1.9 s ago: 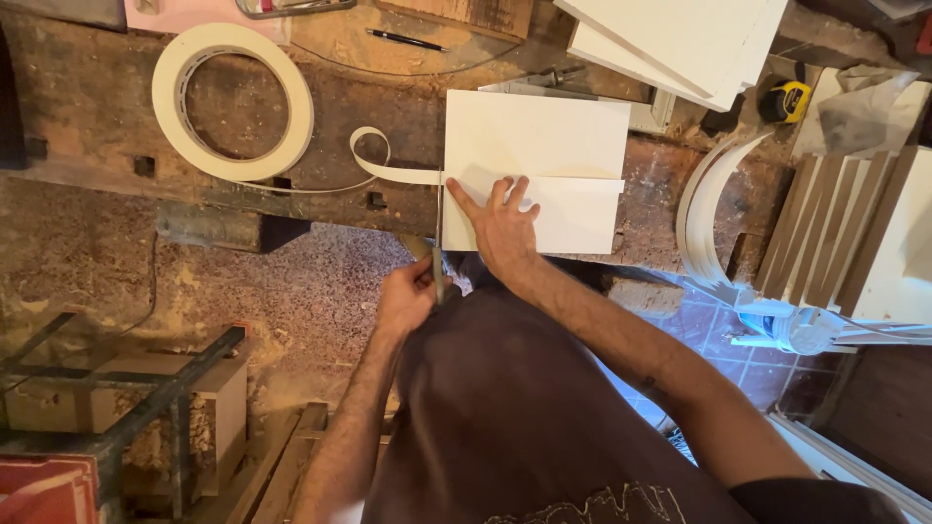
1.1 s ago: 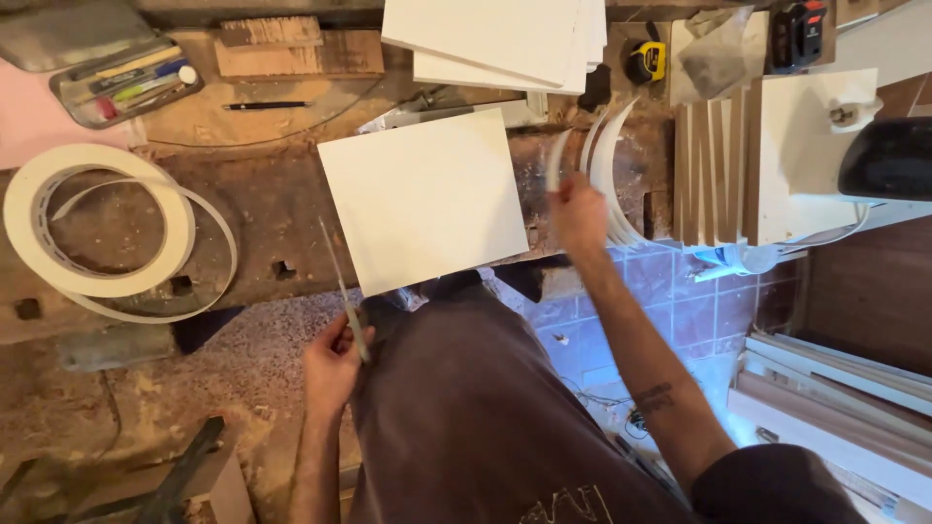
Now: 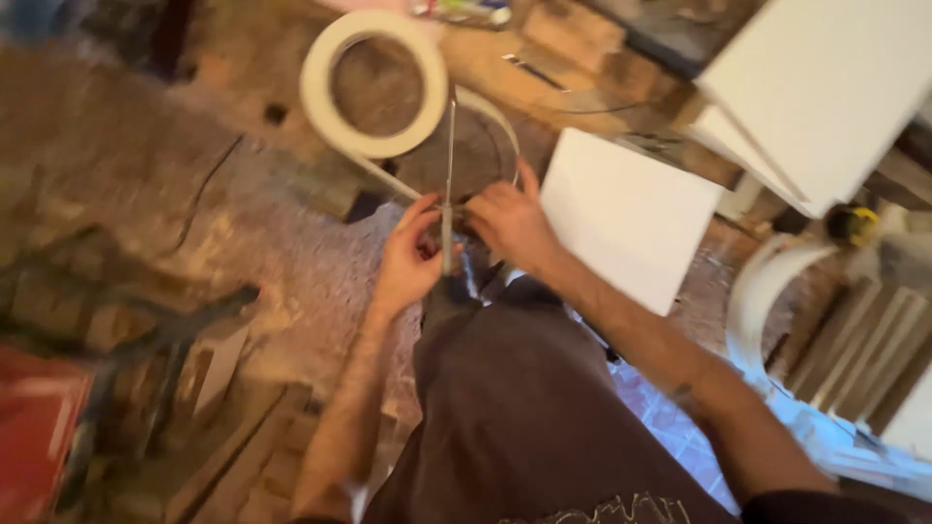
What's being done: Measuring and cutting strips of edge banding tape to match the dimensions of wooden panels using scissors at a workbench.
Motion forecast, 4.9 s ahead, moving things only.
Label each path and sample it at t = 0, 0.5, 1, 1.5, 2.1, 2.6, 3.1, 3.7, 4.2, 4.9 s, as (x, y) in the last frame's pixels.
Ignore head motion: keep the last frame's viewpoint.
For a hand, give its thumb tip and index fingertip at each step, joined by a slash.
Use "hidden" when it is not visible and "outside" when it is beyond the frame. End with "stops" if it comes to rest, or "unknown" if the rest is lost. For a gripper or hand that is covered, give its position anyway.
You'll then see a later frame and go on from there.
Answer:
scissors: (447, 201) (519, 191) (544, 196) (546, 188) (514, 289) (518, 265) (518, 267) (513, 270) (511, 254) (382, 281)
cut white edge banding strip: hidden hidden hidden hidden hidden hidden (609, 227) (722, 271) hidden hidden
left hand: (461, 247)/(443, 217) (513, 226)/(512, 203) (556, 215)/(546, 202) (553, 206)/(541, 195) (517, 330)/(503, 301) (531, 300)/(513, 273) (528, 302)/(512, 276) (523, 304)/(508, 276) (520, 287)/(504, 257) (411, 312)/(377, 279)
right hand: (471, 219)/(472, 207) (646, 244)/(657, 244) (685, 242)/(716, 242) (691, 242)/(706, 244) (690, 243)/(701, 245) (690, 241)/(701, 243) (691, 242)/(701, 243) (750, 342)/(756, 349) (731, 370)/(755, 376) (430, 166)/(429, 161)

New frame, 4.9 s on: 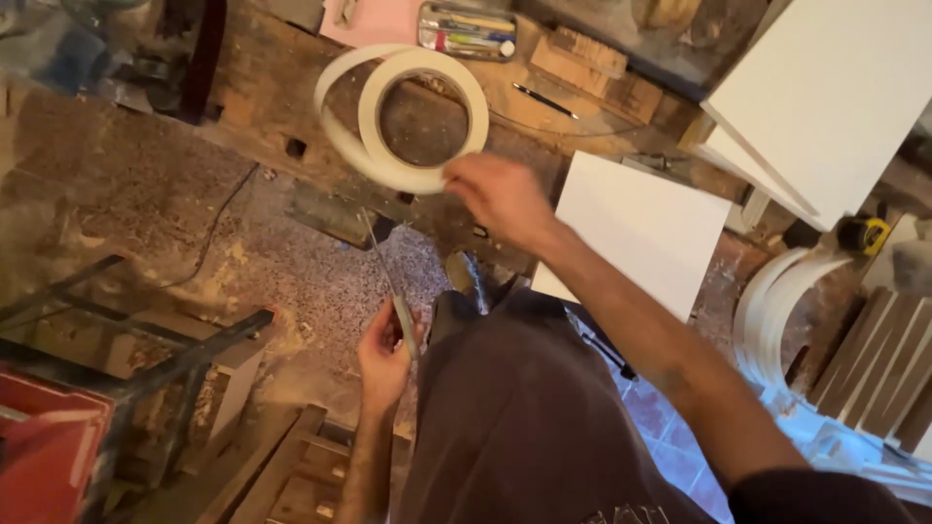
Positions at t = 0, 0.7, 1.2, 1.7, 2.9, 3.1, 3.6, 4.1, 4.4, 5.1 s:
scissors: (398, 298) (526, 295) (546, 310) (533, 295) (536, 273) (536, 274) (536, 275) (532, 276) (532, 277) (497, 272)
cut white edge banding strip: hidden hidden hidden hidden hidden hidden (626, 237) (626, 237) (696, 257) hidden
left hand: (427, 328)/(393, 296) (528, 337)/(513, 305) (556, 347)/(535, 324) (544, 327)/(525, 306) (547, 305)/(534, 287) (547, 306)/(533, 286) (547, 308)/(532, 287) (541, 310)/(531, 289) (544, 313)/(527, 289) (508, 309)/(492, 281)
right hand: (444, 187)/(443, 181) (693, 266)/(710, 263) (694, 258)/(721, 262) (681, 252)/(714, 254) (681, 252)/(713, 255) (682, 252)/(712, 255) (682, 253)/(712, 256) (685, 252)/(715, 255) (734, 318)/(744, 326) (730, 352)/(765, 345)

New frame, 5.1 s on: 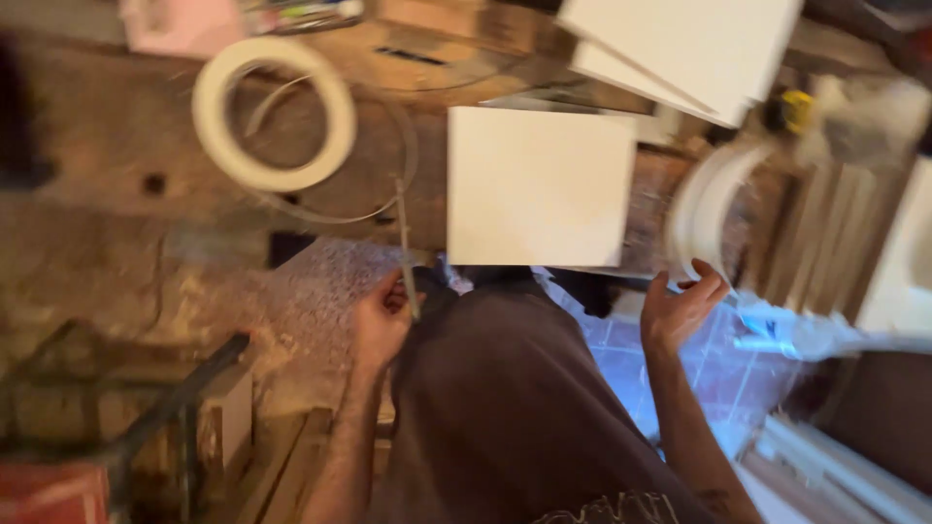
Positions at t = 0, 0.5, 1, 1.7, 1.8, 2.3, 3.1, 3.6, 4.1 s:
scissors: (406, 262) (345, 234) (375, 186) (398, 154) (395, 155) (406, 193) (448, 247) stops
cut white edge banding strip: hidden hidden hidden hidden hidden hidden hidden (544, 186) (615, 202)
left hand: (427, 297)/(405, 272) (368, 269)/(339, 234) (396, 227)/(379, 196) (411, 191)/(392, 175) (409, 192)/(389, 177) (428, 236)/(401, 204) (464, 282)/(446, 258) stops
right hand: (667, 278)/(696, 265) (386, 203)/(381, 191) (550, 203)/(565, 198) (600, 181)/(648, 175) (600, 180)/(649, 174) (599, 181)/(646, 175) (595, 178)/(643, 174) (599, 178)/(644, 172) (670, 246)/(680, 252)

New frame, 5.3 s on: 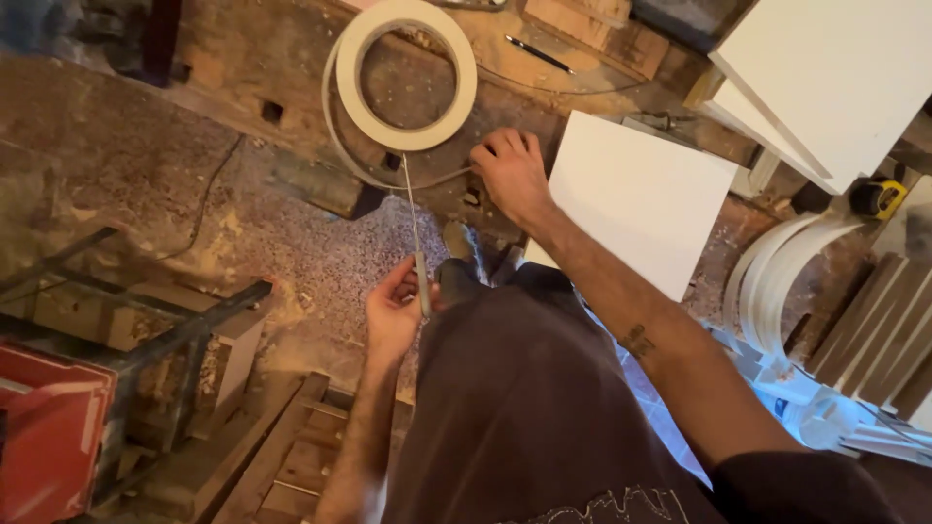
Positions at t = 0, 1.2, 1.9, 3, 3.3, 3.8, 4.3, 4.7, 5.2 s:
scissors: (418, 250) (539, 268) (540, 239) (540, 234) (537, 233) (536, 238) (531, 234) (536, 233) (527, 235)
cut white edge banding strip: hidden hidden hidden hidden hidden hidden hidden (651, 191) (697, 229)
left hand: (439, 288)/(417, 259) (550, 303)/(524, 275) (553, 271)/(535, 248) (550, 262)/(533, 239) (543, 264)/(531, 241) (548, 270)/(529, 247) (545, 267)/(525, 243) (544, 266)/(530, 241) (536, 270)/(518, 246)
right hand: (473, 164)/(478, 159) (710, 213)/(745, 205) (709, 210)/(740, 201) (711, 207)/(740, 199) (710, 208)/(745, 196) (585, 222)/(609, 181) (582, 222)/(599, 182) (588, 220)/(601, 182) (683, 241)/(696, 237)

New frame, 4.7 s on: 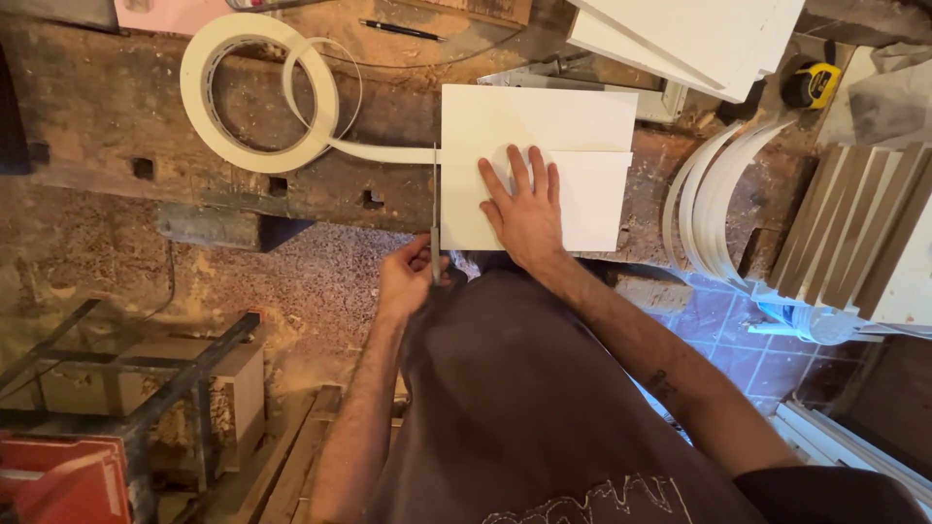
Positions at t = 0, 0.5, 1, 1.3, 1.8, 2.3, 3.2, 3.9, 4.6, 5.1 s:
scissors: (435, 229) (430, 232) (392, 243) (312, 305) (329, 229) (336, 221) (444, 278) (445, 249) (438, 240) (439, 236)
cut white edge banding strip: (534, 159) (610, 179) hidden hidden hidden hidden hidden hidden hidden hidden
left hand: (450, 261)/(435, 237) (446, 266)/(427, 244) (412, 274)/(392, 251) (344, 326)/(315, 309) (354, 257)/(328, 229) (363, 250)/(343, 234) (463, 313)/(442, 289) (467, 279)/(442, 261) (460, 271)/(435, 249) (458, 268)/(438, 249)
right hand: (482, 203)/(479, 163) (598, 195)/(611, 187) (594, 174)/(609, 160) (341, 174)/(325, 144) (385, 212)/(379, 199) (567, 189)/(575, 188) (526, 169)/(538, 165) (506, 171)/(506, 163) (494, 169)/(493, 165) (507, 172)/(515, 166)

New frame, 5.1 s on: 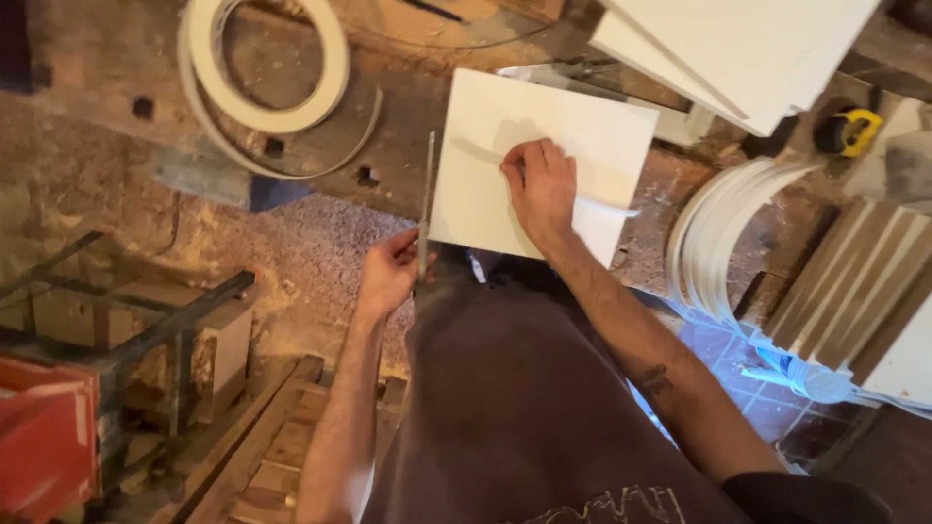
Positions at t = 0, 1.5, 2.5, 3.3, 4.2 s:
scissors: (425, 221) (361, 258) (342, 182) (269, 190) (434, 263)
left hand: (439, 257)/(423, 234) (359, 298)/(352, 262) (345, 212)/(338, 215) (281, 217)/(278, 204) (454, 301)/(434, 280)
right hand: (503, 166)/(512, 161) (535, 176)/(532, 170) (600, 223)/(598, 219) (635, 226)/(634, 218) (605, 190)/(647, 199)

